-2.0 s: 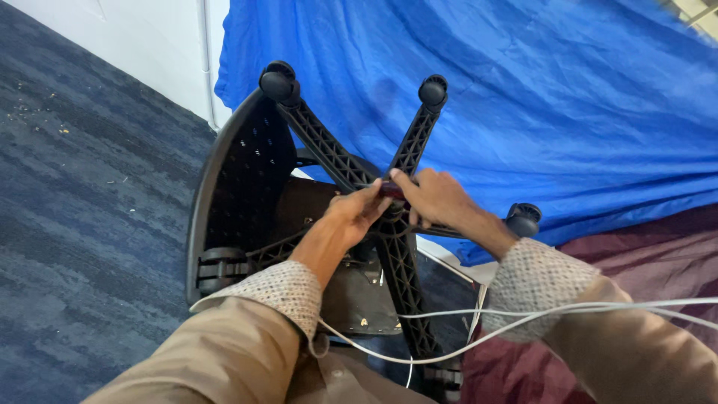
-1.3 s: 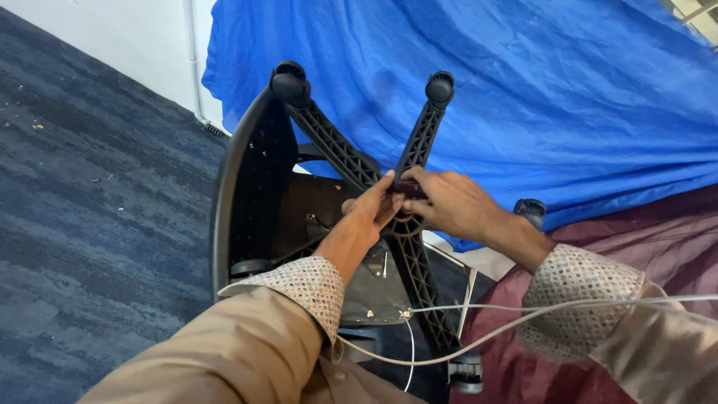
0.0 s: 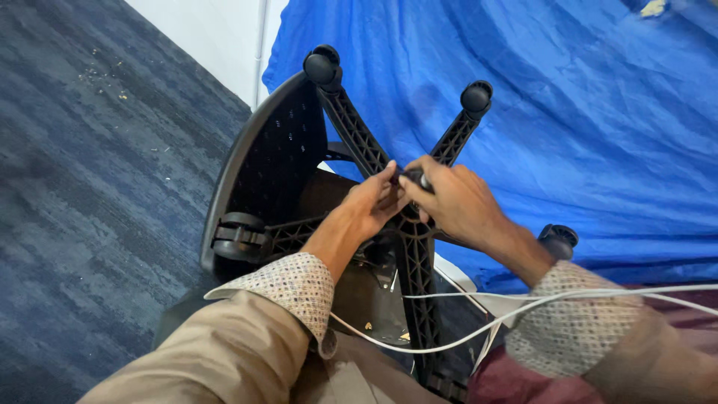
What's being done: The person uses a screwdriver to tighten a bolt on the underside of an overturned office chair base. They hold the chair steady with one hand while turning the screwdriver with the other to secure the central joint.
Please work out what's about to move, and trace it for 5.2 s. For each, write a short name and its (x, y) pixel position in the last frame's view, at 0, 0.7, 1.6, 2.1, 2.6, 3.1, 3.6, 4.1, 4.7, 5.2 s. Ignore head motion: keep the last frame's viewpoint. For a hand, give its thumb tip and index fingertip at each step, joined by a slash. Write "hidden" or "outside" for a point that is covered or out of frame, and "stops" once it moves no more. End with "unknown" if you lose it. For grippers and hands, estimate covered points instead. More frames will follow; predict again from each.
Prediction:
left hand: (393, 163)/(398, 177) (396, 175)/(406, 181) (401, 178)/(401, 185) (402, 175)/(407, 184) (404, 173)/(410, 177) (397, 177)/(402, 176) (398, 172)/(402, 181) (402, 170)/(399, 184) (397, 167)/(402, 178) (402, 175)/(400, 189)
right hand: (404, 183)/(411, 179) (410, 184)/(418, 201) (404, 174)/(417, 196) (414, 172)/(431, 201) (414, 175)/(419, 201) (408, 177)/(403, 203) (406, 186)/(419, 190) (419, 202)/(433, 187) (414, 194)/(422, 182) (414, 201)/(421, 182)

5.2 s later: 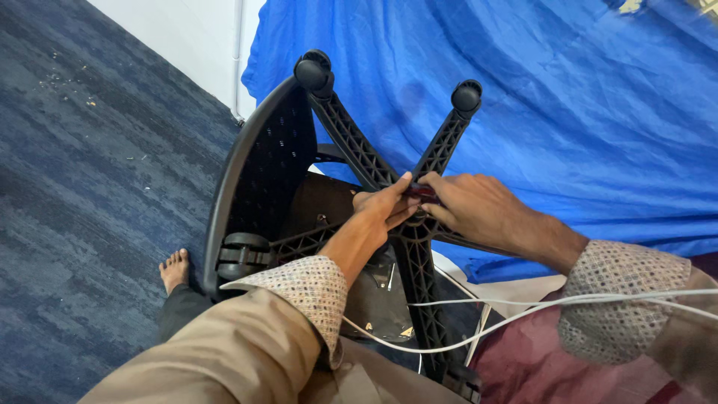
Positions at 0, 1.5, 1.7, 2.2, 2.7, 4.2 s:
screwdriver with dark red and black handle: (421, 192) (425, 181) (423, 176) (416, 161) (407, 154) (424, 156)
left hand: (408, 181)/(406, 195) (409, 176)/(419, 178) (403, 169)/(408, 180) (401, 174)/(414, 149) (407, 171)/(402, 154) (424, 183)/(413, 159)
right hand: (426, 209)/(430, 188) (428, 166)/(433, 189) (418, 183)/(435, 155) (410, 151)/(447, 166) (418, 157)/(427, 124) (417, 167)/(436, 140)

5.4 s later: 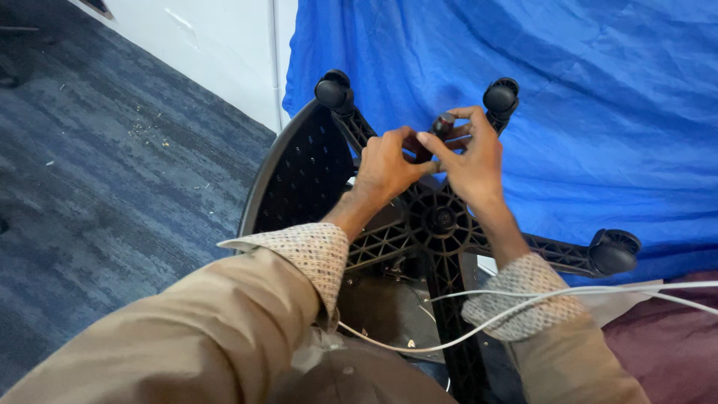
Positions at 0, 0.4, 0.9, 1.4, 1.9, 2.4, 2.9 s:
screwdriver with dark red and black handle: (433, 138) (430, 140) (430, 140) (423, 137) (426, 132) (418, 128) (427, 130)
left hand: (437, 164)/(416, 147) (435, 162)/(433, 147) (432, 166)/(424, 150) (431, 162)/(423, 152) (433, 158)/(420, 145) (428, 148)/(416, 142) (433, 153)/(419, 143)
right hand: (423, 137)/(446, 118) (433, 142)/(434, 104) (429, 141)/(432, 107) (418, 132)/(424, 100) (415, 123)/(430, 102) (412, 122)/(443, 106) (418, 125)/(451, 112)

